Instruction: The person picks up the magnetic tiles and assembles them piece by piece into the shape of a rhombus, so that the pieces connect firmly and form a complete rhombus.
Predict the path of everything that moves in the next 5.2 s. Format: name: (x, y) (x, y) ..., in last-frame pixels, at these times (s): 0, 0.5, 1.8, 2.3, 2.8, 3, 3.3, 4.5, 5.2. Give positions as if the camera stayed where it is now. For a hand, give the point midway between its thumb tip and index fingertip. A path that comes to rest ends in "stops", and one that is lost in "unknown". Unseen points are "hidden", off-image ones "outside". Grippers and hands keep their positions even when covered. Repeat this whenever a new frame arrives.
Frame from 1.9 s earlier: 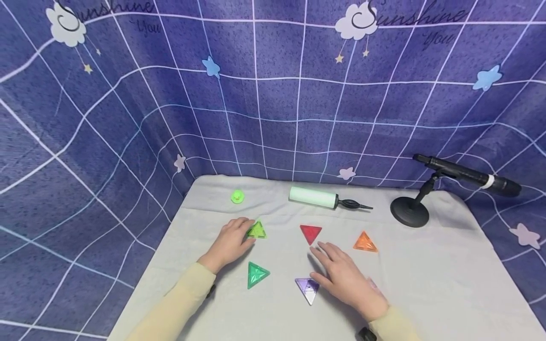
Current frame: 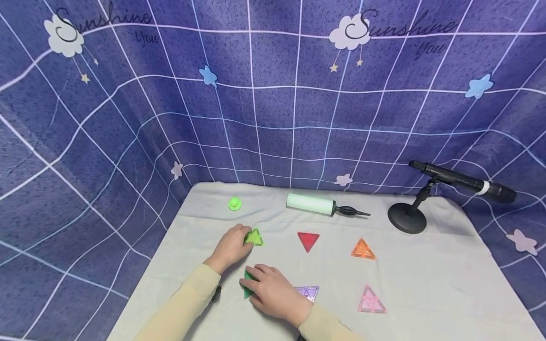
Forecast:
lime green triangular magnetic tile: (254, 238) (255, 238) (252, 238) (249, 242) (248, 244) (248, 246) stops
dark green triangular magnetic tile: (248, 283) (247, 287) (248, 285) (250, 277) (253, 271) (255, 267) (255, 263) (257, 257) (257, 258)
left hand: (245, 237) (247, 237) (242, 241) (238, 245) (239, 252) (240, 253) (240, 255) (242, 262) (242, 264)
right hand: (239, 289) (239, 287) (240, 283) (242, 274) (245, 267) (246, 263) (247, 259) stops

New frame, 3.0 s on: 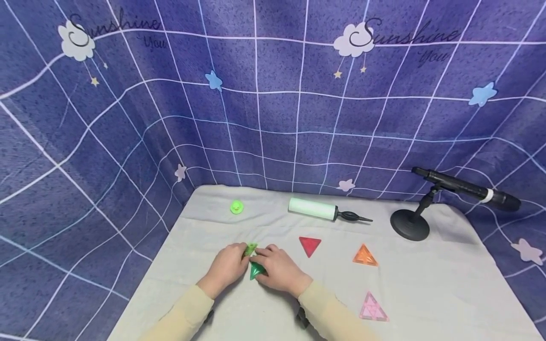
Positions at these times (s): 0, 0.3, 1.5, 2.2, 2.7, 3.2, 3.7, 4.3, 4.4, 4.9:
dark green triangular magnetic tile: (257, 271) (257, 266) (258, 261) stops
left hand: (241, 256) (242, 259) (243, 265) stops
right hand: (247, 267) (248, 262) (251, 262) (252, 261) (253, 260) (254, 261) (261, 259) (294, 239) (298, 239) (304, 242)

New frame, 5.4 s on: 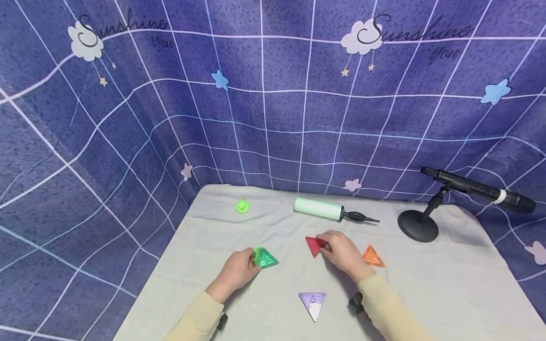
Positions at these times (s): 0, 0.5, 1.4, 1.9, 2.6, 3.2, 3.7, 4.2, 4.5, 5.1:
red triangular magnetic tile: (315, 245) (316, 245) (318, 247) (319, 248) (318, 249) (311, 246) (299, 248) (287, 248) (280, 249) (272, 249)
right hand: (314, 244) (314, 244) (319, 248) (320, 251) (320, 255) (313, 256) (301, 258) (288, 258) (280, 259) (272, 259)

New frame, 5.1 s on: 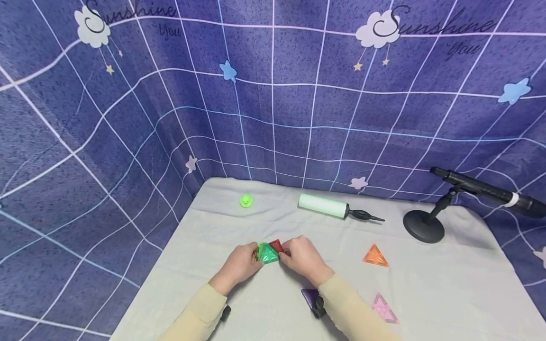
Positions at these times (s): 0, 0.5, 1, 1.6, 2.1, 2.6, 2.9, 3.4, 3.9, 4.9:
left hand: (254, 260) (254, 260) (255, 259) (255, 259) (256, 258) (256, 259) (255, 260) (254, 263) (257, 270) (295, 293)
right hand: (275, 255) (275, 256) (274, 257) (274, 258) (275, 258) (275, 259) (274, 258) (277, 254) (298, 249) (348, 246)

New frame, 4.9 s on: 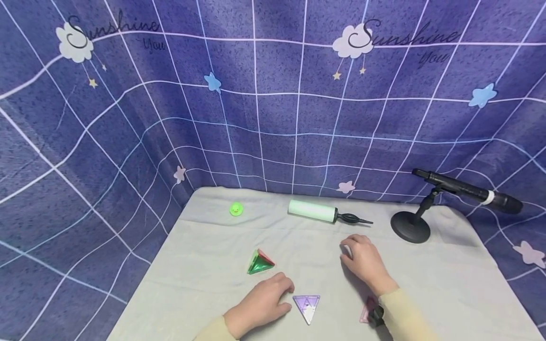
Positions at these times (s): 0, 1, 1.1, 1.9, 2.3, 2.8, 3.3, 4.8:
purple triangular magnetic tile: (307, 306) (307, 306) (309, 306) (309, 306) (306, 307) (304, 309) (301, 298) (294, 269)
orange triangular magnetic tile: hidden (364, 260) (364, 260) (364, 260) (364, 260) (363, 260) (360, 262) (318, 266)
left hand: (286, 300) (292, 302) (292, 302) (293, 303) (291, 303) (293, 304) (287, 297) (283, 277)
right hand: (337, 249) (352, 257) (353, 257) (353, 257) (352, 258) (352, 258) (348, 259) (308, 264)

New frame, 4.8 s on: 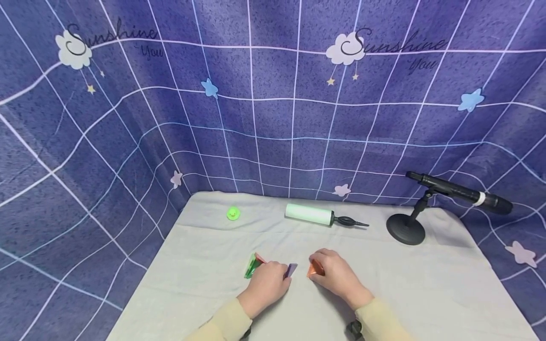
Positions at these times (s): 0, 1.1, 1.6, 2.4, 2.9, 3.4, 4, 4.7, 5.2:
orange triangular magnetic tile: (315, 269) (300, 272) stops
right hand: (305, 267) (290, 269) (287, 268) (288, 270) (300, 271) (331, 279) (356, 303) (365, 315) (363, 311)

